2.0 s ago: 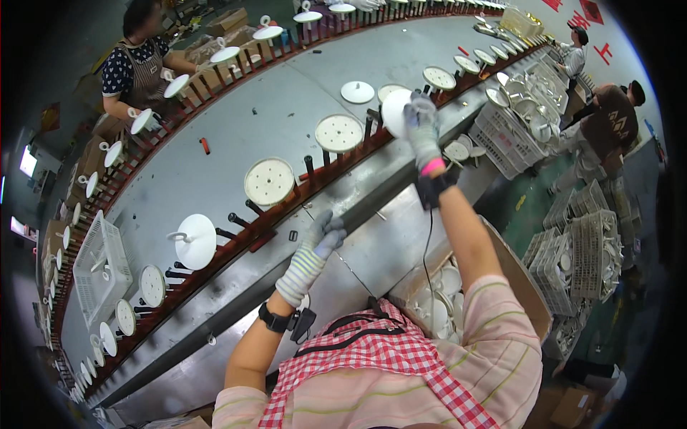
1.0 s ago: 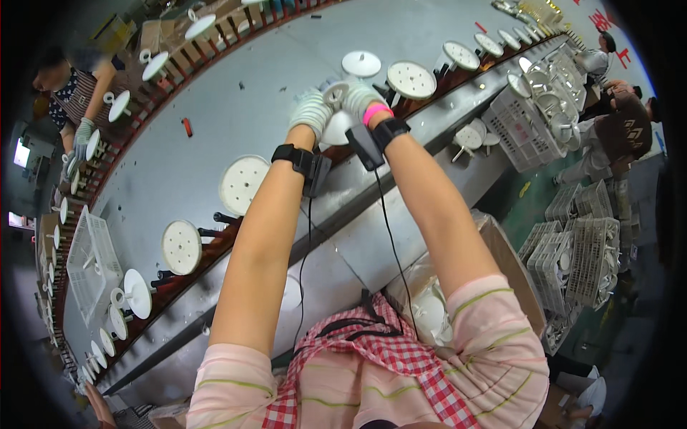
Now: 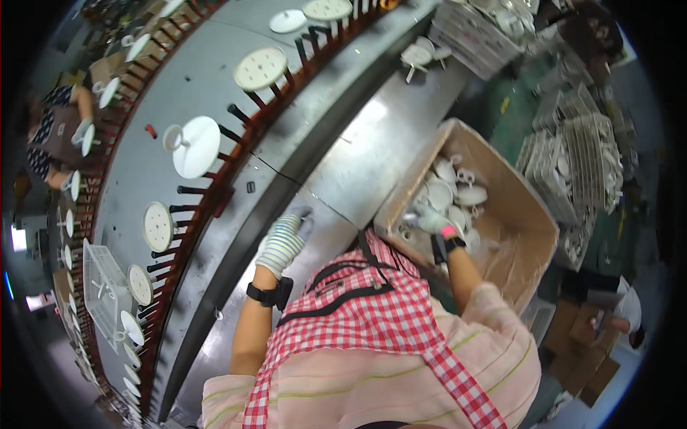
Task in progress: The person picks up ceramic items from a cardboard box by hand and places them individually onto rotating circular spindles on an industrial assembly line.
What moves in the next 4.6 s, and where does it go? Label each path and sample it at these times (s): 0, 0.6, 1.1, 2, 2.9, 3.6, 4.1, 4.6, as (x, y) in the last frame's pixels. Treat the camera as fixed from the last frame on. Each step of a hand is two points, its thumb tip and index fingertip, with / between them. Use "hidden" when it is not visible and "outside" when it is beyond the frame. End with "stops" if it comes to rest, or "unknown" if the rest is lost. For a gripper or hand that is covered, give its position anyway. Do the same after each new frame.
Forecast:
white ceramic lid with ring handle: hidden (337, 190) (318, 54) (256, 75) (210, 150) (170, 193) (149, 221) (149, 221)
left hand: (305, 222)/(303, 211) (325, 196)/(331, 180) (271, 208)/(279, 195) (178, 122)/(191, 108) (189, 126)/(181, 127) (152, 189)/(144, 191) (247, 256)/(240, 252) (281, 258)/(280, 253)
right hand: (406, 219)/(407, 208) (352, 193)/(353, 158) (322, 48)/(329, 45) (252, 70)/(251, 61) (187, 124)/(195, 118) (160, 169)/(169, 160) (432, 178)/(435, 176) (456, 177)/(451, 177)

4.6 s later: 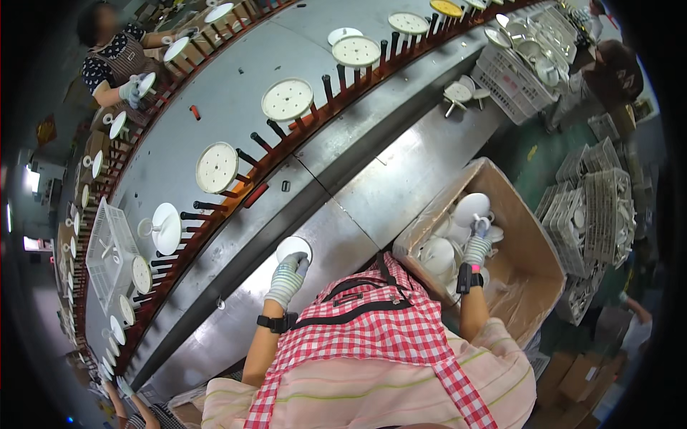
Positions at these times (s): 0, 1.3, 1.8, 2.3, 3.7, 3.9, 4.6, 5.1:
white ceramic lid with ring handle: (472, 211) (273, 121) (226, 157) (213, 174) (143, 292) stops
white ceramic lid with ring handle: hidden hidden hidden hidden (279, 94) (292, 100) (256, 130) (146, 261)
left hand: (304, 257)/(304, 252) (263, 108)/(262, 102) (217, 143)/(213, 135) (201, 180)/(189, 177) (308, 92)/(303, 80) (314, 73)/(308, 70) (231, 117)/(229, 110) (291, 228)/(280, 211)
right hand: (482, 215)/(477, 214) (262, 97)/(268, 93) (295, 173)/(294, 161) (431, 260)/(436, 237) (341, 59)/(337, 54) (322, 78)/(314, 69) (273, 136)/(277, 116) (465, 199)/(469, 194)

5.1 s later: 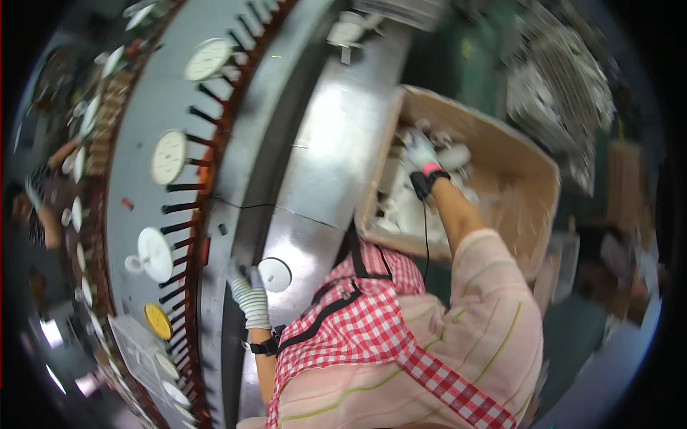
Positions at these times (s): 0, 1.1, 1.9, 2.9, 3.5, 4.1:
white ceramic lid with ring handle: hidden (96, 164) (189, 121) (159, 215) (165, 393) (165, 393)
left hand: (250, 268)/(233, 259) (266, 273)/(262, 263) (175, 105)/(173, 111) (171, 221)/(150, 222) (268, 278)/(253, 269) (282, 289)/(275, 283)
right hand: (404, 140)/(407, 132) (233, 37)/(235, 26) (173, 88)/(181, 91) (383, 139)/(379, 127) (418, 127)/(416, 127) (440, 106)/(439, 98)

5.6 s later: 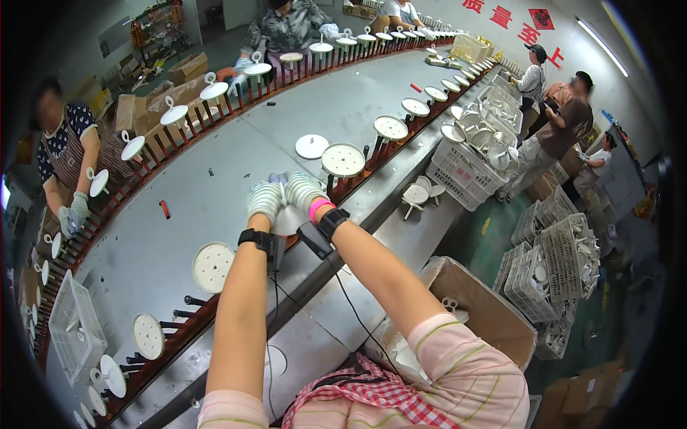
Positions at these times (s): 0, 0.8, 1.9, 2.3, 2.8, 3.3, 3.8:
white ceramic lid with ring handle: (286, 216) (139, 398) stops
white ceramic lid with ring handle: hidden hidden (368, 312) (331, 306) (290, 204) (260, 223) (216, 253)
left hand: (278, 190)/(263, 188) (251, 309)/(240, 292) (356, 307)/(351, 282) (316, 316)/(316, 294) (293, 275)/(290, 259) (254, 193)/(246, 190) (193, 232)/(186, 220)
right hand: (271, 180)/(277, 181) (423, 314)/(425, 308) (384, 303)/(374, 284) (340, 281)/(334, 269) (296, 175)/(299, 162) (255, 200)/(256, 191) (217, 235)/(221, 224)

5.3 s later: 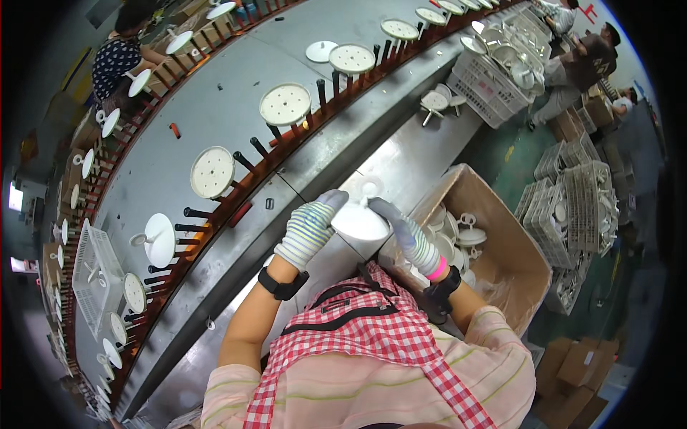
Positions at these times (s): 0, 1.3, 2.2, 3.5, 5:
white ceramic lid with ring handle: (361, 222) (282, 124) (115, 351) stops
white ceramic lid with ring handle: hidden hidden hidden (300, 175) (195, 163)
left hand: (336, 216)/(347, 193) (268, 113)/(257, 100) (261, 221)/(239, 206) (292, 188)/(275, 159) (179, 158)/(173, 152)
right hand: (377, 228)/(371, 204) (266, 96)/(272, 102) (446, 234)/(452, 229) (300, 154)/(290, 138) (280, 209)/(274, 187)

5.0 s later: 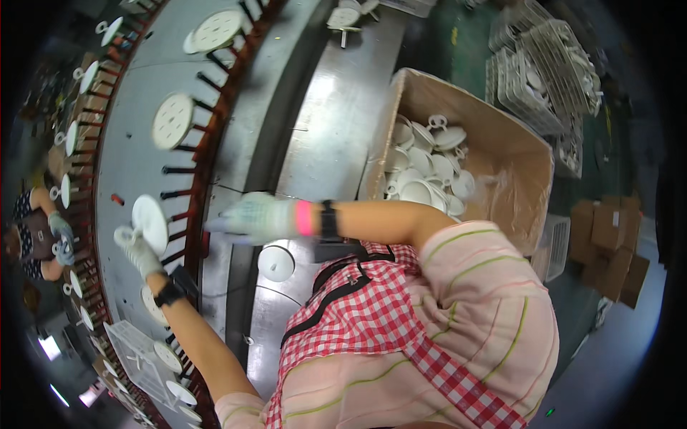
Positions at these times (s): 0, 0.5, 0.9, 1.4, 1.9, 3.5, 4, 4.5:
white ceramic lid with ring handle: (149, 224) (148, 291) stops
white ceramic lid with ring handle: hidden hidden (412, 150) (212, 209) (155, 151) (156, 270) stops
white ceramic lid with ring handle: hidden hidden hidden hidden hidden (417, 173) (292, 206) (221, 47)
left hand: (136, 228)/(129, 226) (254, 218)/(236, 207) (312, 212)/(296, 180) (243, 193)/(210, 166) (173, 138)/(171, 126) (259, 241)/(235, 218) (266, 210)/(254, 183) (246, 227)/(226, 207)
right hand: (230, 231)/(215, 212) (404, 163)/(409, 153) (432, 139)/(432, 126) (248, 134)/(238, 121) (194, 95)/(194, 76) (427, 172)/(427, 161) (279, 183)/(261, 168) (203, 38)/(215, 23)

